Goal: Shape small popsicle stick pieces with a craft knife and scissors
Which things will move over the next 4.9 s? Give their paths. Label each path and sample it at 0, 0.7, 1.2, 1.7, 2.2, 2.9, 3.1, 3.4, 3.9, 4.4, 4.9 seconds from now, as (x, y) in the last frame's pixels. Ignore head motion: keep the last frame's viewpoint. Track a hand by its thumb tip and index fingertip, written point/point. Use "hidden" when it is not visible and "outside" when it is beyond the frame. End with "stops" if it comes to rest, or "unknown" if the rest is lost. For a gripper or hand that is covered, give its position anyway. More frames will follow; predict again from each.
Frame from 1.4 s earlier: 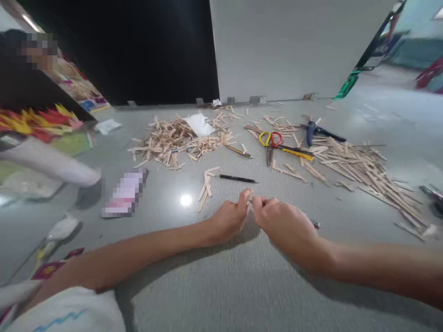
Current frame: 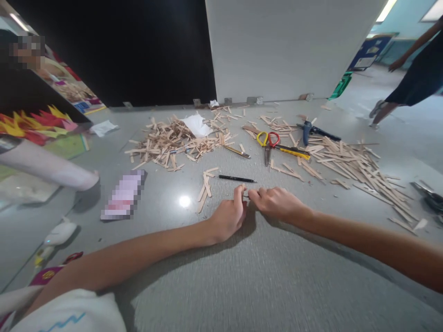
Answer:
short popsicle stick piece: (244, 195) (246, 196) (247, 196) (247, 195) (246, 192) (248, 186) (250, 187) (250, 188) (248, 190) (248, 193) (241, 193)
maroon craft knife: (277, 205) (279, 205) (278, 207) (277, 205) (275, 203) (279, 197) (280, 197) (282, 198) (278, 198) (272, 209) (268, 204)
left hand: (244, 205)/(247, 188) (243, 209)/(248, 190) (240, 211)/(247, 191) (241, 211)/(247, 189) (247, 206)/(252, 188) (250, 194)/(252, 185) (250, 196)/(256, 189) (251, 198)/(258, 190) (253, 204)/(254, 188) (248, 203)/(249, 187) (243, 201)/(242, 188)
right hand: (260, 196)/(258, 201) (268, 201)/(261, 205) (267, 201)/(262, 206) (266, 200)/(260, 207) (274, 204)/(258, 201) (273, 198)/(260, 192) (279, 199)/(267, 195) (281, 201)/(276, 201) (278, 200)/(264, 198) (283, 211)/(259, 198) (274, 203)/(253, 195)

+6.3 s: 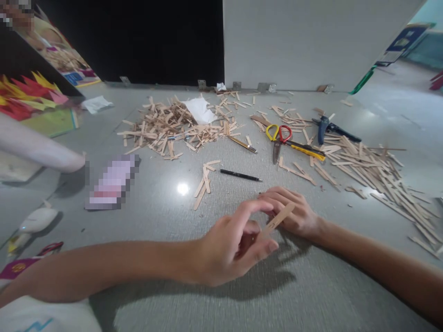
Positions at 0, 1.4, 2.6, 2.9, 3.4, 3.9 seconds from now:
short popsicle stick piece: (278, 219) (280, 221) (269, 211) (267, 210) (267, 208) (266, 205)
left hand: (278, 244)/(275, 215) (268, 231)/(266, 220) (257, 215)/(258, 228) (254, 215)/(256, 227) (257, 213)/(260, 215) (256, 211)/(257, 220)

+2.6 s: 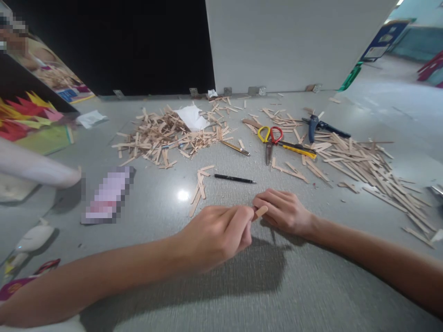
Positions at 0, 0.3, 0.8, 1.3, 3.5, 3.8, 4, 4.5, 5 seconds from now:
short popsicle stick piece: (260, 213) (258, 212) (258, 210) (257, 208) (256, 198) (248, 194) (241, 193) (236, 194) (239, 196)
maroon craft knife: hidden hidden hidden hidden hidden (307, 215) (273, 207) (266, 207) (265, 227)
left hand: (248, 218)/(251, 231) (246, 218)/(248, 230) (249, 216)/(252, 218) (247, 214)/(249, 223) (266, 220)/(266, 194) (259, 212)/(256, 190) (250, 205)/(248, 189) (245, 206)/(242, 188) (242, 208)/(241, 189)

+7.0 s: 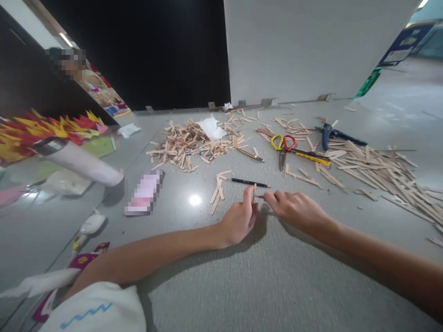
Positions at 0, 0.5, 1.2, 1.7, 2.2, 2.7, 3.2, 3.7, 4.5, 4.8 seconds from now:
short popsicle stick piece: (254, 195) (261, 205) (261, 205) (259, 196) (260, 193) (261, 195) (253, 191) (254, 191) (264, 203) (264, 201)
maroon craft knife: (280, 203) (286, 208) (341, 176) (310, 186) stops
gold craft knife: (251, 155) (251, 155) (251, 155) (251, 155) (251, 155) (251, 155) (268, 159) (292, 190) (305, 222) (301, 223)
left hand: (256, 205)/(257, 189) (277, 210)/(262, 206) (278, 213)/(262, 202) (271, 203)/(262, 199) (270, 199)/(263, 196) (269, 205)/(265, 191) (264, 198)/(257, 191) (264, 199)/(259, 193) (276, 210)/(268, 208) (277, 208)/(268, 208)
right hand: (278, 196)/(273, 203) (281, 203)/(280, 210) (325, 178)/(324, 183) (303, 182)/(304, 187) (287, 192)/(282, 197) (260, 168)/(255, 169) (280, 152)/(277, 156) (286, 191)/(290, 199) (283, 216)/(270, 211) (281, 218)/(267, 209)

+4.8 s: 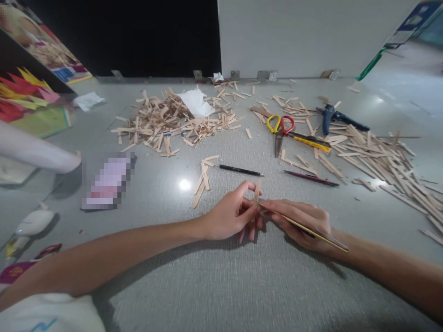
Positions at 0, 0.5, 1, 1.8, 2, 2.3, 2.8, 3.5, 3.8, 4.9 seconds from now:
short popsicle stick piece: (257, 194) (254, 194) (255, 195) (254, 178) (259, 182) (261, 185) (259, 185) (240, 179) (241, 181) (242, 187)
gold craft knife: (305, 228) (302, 229) (298, 231) (291, 199) (283, 184) (278, 188) (280, 181) (311, 204) (313, 236) (307, 238)
left hand: (272, 204)/(260, 201) (269, 204)/(259, 201) (267, 208)/(258, 203) (265, 194)/(263, 187) (270, 204)/(272, 186) (272, 213)/(270, 182) (270, 213)/(269, 181) (262, 196)/(244, 187) (268, 199)/(243, 188) (264, 203)/(247, 184)
right hand: (276, 216)/(261, 206) (274, 216)/(257, 205) (270, 219)/(254, 208) (278, 194)/(264, 179) (286, 187)/(278, 160) (281, 182)/(270, 179) (276, 185)/(269, 176) (302, 211)/(285, 183) (319, 245)/(311, 210) (316, 251)/(310, 220)

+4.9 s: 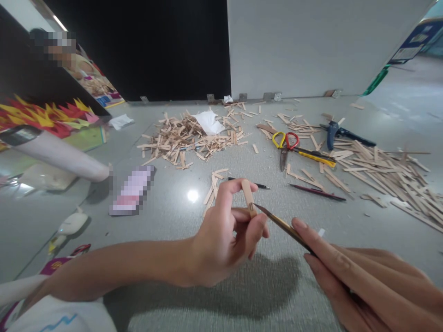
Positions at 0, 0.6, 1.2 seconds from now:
left hand: (268, 213)/(253, 196) (268, 213)/(253, 194) (257, 218)/(264, 192)
right hand: (317, 260)/(306, 228) (316, 259)/(309, 227) (314, 260)/(288, 227)

